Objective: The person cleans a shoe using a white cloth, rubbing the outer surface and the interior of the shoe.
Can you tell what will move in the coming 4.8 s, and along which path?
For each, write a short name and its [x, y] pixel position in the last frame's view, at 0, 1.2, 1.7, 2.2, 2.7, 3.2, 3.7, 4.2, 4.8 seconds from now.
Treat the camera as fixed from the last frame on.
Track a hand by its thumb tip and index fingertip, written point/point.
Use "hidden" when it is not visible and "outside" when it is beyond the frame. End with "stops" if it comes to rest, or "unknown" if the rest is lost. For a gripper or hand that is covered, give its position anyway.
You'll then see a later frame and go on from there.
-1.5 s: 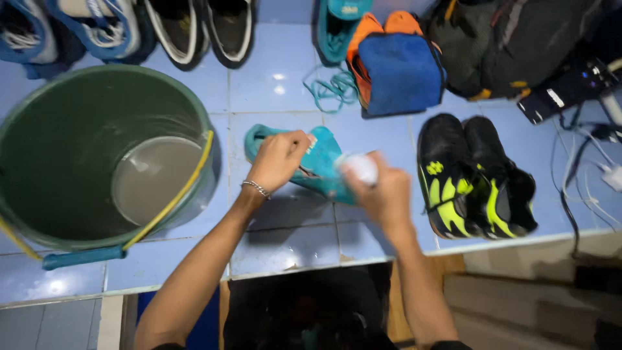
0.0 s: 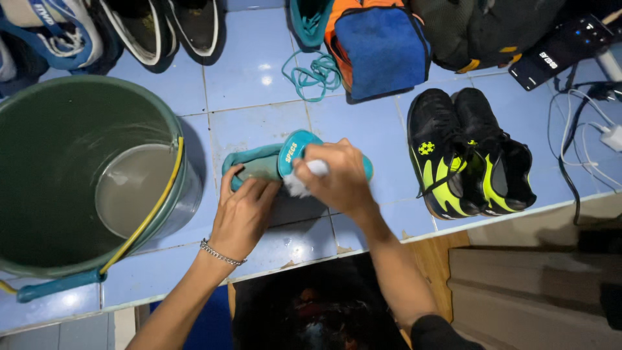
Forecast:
teal sports shoe: [294, 163] [296, 174] [304, 171] stops
white scrub brush: [306, 177] [314, 184] [312, 191] [307, 198] [304, 211] [304, 203] [317, 192] [326, 173] [313, 189]
left hand: [270, 191]/[277, 188] [287, 200]/[284, 195] [286, 200]/[282, 206] [282, 195]/[280, 205] [284, 197]/[285, 207] [283, 195]/[285, 201] [287, 197]/[291, 202] [285, 201]/[290, 199] [287, 207]/[289, 201]
right hand: [289, 161]/[309, 173] [299, 169]/[312, 175] [299, 185]/[310, 190] [293, 200]/[306, 197] [283, 212]/[299, 217] [294, 204]/[301, 207] [315, 182]/[319, 186] [321, 168]/[323, 174] [301, 186]/[313, 192]

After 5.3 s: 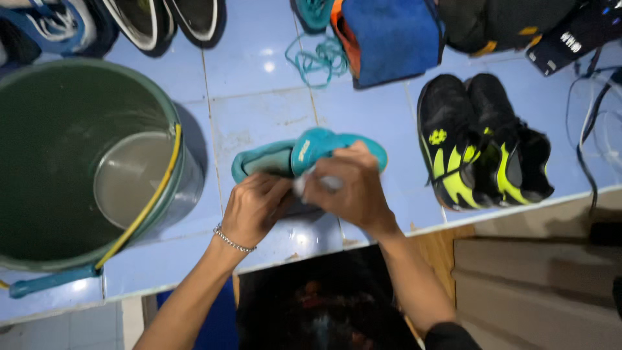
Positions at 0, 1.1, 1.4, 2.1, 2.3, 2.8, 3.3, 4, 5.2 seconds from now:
white scrub brush: [314, 185] [334, 172] [356, 160] [379, 164] [339, 188] [332, 194] [335, 187] [353, 175] [331, 187]
left hand: [291, 192]/[291, 189] [293, 191]/[292, 193] [295, 191]/[292, 200] [291, 194]/[292, 209] [293, 193]/[293, 210] [291, 194]/[294, 203] [294, 197]/[294, 201] [298, 195]/[295, 200] [302, 198]/[299, 200]
right hand: [306, 177]/[322, 188] [318, 166]/[333, 168] [352, 148]/[364, 161] [382, 143]/[373, 134] [332, 173]/[325, 166] [323, 177]/[314, 174] [325, 174]/[323, 175] [351, 157]/[346, 152] [317, 183]/[311, 171]

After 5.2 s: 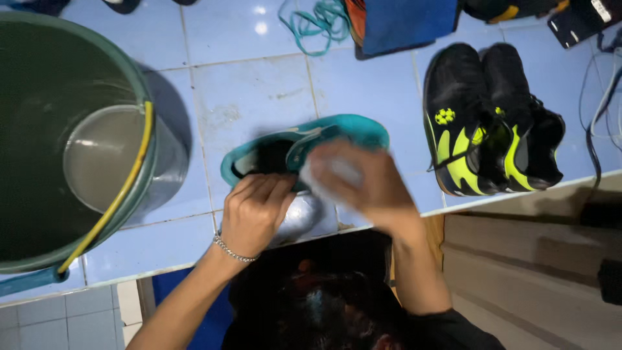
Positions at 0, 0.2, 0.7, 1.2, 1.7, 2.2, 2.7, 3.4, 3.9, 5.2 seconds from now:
white scrub brush: [329, 176] [324, 177] [327, 182] [330, 178] [335, 178] [352, 166] [365, 158] [355, 165] [368, 147] [340, 171]
right hand: [314, 172]/[307, 156] [307, 173]/[302, 158] [314, 181]/[309, 165] [322, 180]/[318, 161] [328, 177]/[331, 160] [343, 155]/[341, 140] [326, 171]/[322, 157] [351, 153]/[345, 137] [363, 129]/[357, 122] [335, 156]/[325, 146]

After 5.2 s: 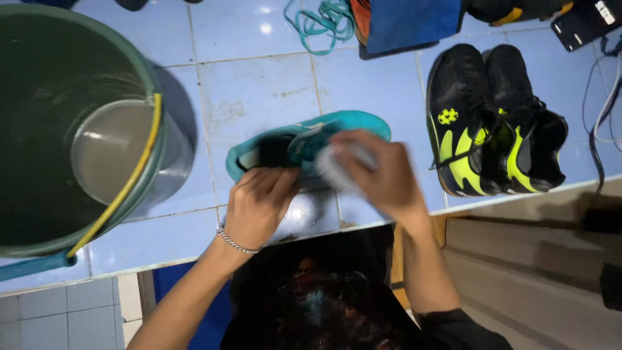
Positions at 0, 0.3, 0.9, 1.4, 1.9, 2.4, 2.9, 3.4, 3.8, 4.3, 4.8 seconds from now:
teal sports shoe: [308, 148] [309, 149] [308, 148] [305, 147] [306, 155] [308, 143] [291, 176] [299, 170] [294, 171] [300, 167] [306, 166]
white scrub brush: [344, 166] [342, 164] [360, 150] [361, 149] [408, 152] [450, 174] [427, 182] [427, 130] [335, 118] [335, 112] [369, 112]
left hand: [297, 177]/[294, 182] [297, 179]/[293, 186] [297, 180]/[293, 184] [300, 179]/[293, 184] [302, 185]/[297, 195] [287, 201]/[296, 202] [273, 234]/[287, 222] [294, 205]/[295, 203] [271, 171]/[270, 137] [285, 144]/[271, 154] [286, 152]/[283, 151]
right hand: [339, 152]/[330, 142] [340, 149]/[330, 140] [351, 137]/[348, 128] [355, 135]/[351, 126] [407, 138]/[407, 126] [496, 159]/[480, 146] [465, 164]/[450, 148] [427, 142]/[418, 127] [327, 150]/[320, 148] [314, 153]/[331, 148] [372, 117]/[384, 86]

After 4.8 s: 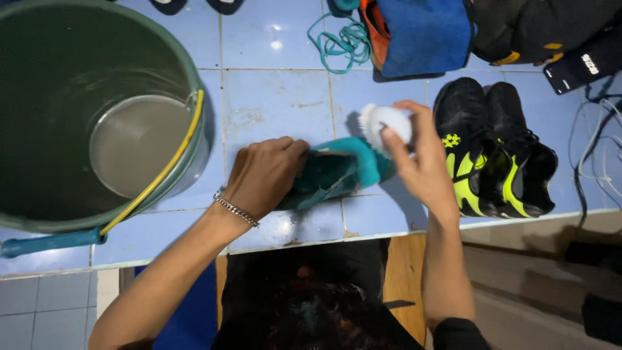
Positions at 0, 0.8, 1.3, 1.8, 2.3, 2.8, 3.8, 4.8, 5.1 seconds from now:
teal sports shoe: [319, 173] [321, 178] [317, 185] [317, 187] [318, 188] [325, 179] [323, 186] [328, 185] [329, 182]
white scrub brush: [385, 127] [364, 131] [330, 147] [322, 154] [325, 155] [391, 122] [332, 162] [347, 157] [357, 149]
left hand: [301, 158]/[298, 157] [307, 170]/[305, 172] [310, 171]/[304, 175] [309, 179]/[305, 178] [313, 177]/[305, 179] [313, 175]/[305, 175] [310, 182]/[307, 178] [319, 172]/[316, 172] [320, 172]/[318, 174]
right hand: [388, 132]/[401, 105] [358, 123]/[362, 109] [332, 126]/[337, 123] [330, 139]/[323, 131] [326, 140]/[326, 132] [409, 121]/[411, 107] [322, 165]/[335, 178] [343, 148]/[355, 162] [351, 132]/[358, 148]

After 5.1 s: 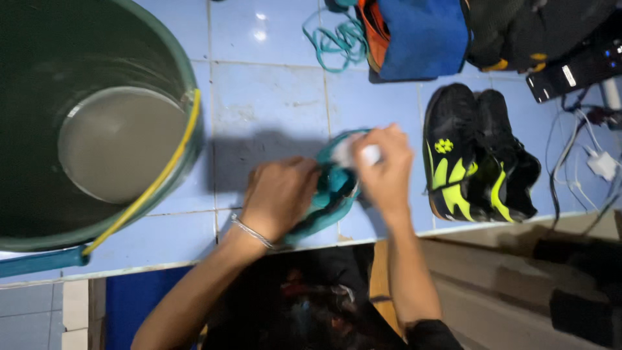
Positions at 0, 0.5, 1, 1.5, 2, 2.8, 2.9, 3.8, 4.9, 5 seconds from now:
white scrub brush: [357, 154] [360, 149] [362, 146] [358, 146] [360, 149] [362, 148] [353, 169] [354, 157] [368, 147] [356, 163]
right hand: [352, 136]/[358, 153] [358, 130]/[367, 146] [362, 131]/[368, 147] [353, 127]/[366, 141] [356, 131]/[364, 145] [356, 138]/[366, 159] [352, 155]/[361, 174] [349, 140]/[360, 155] [364, 132]/[378, 148] [343, 157]/[358, 173]

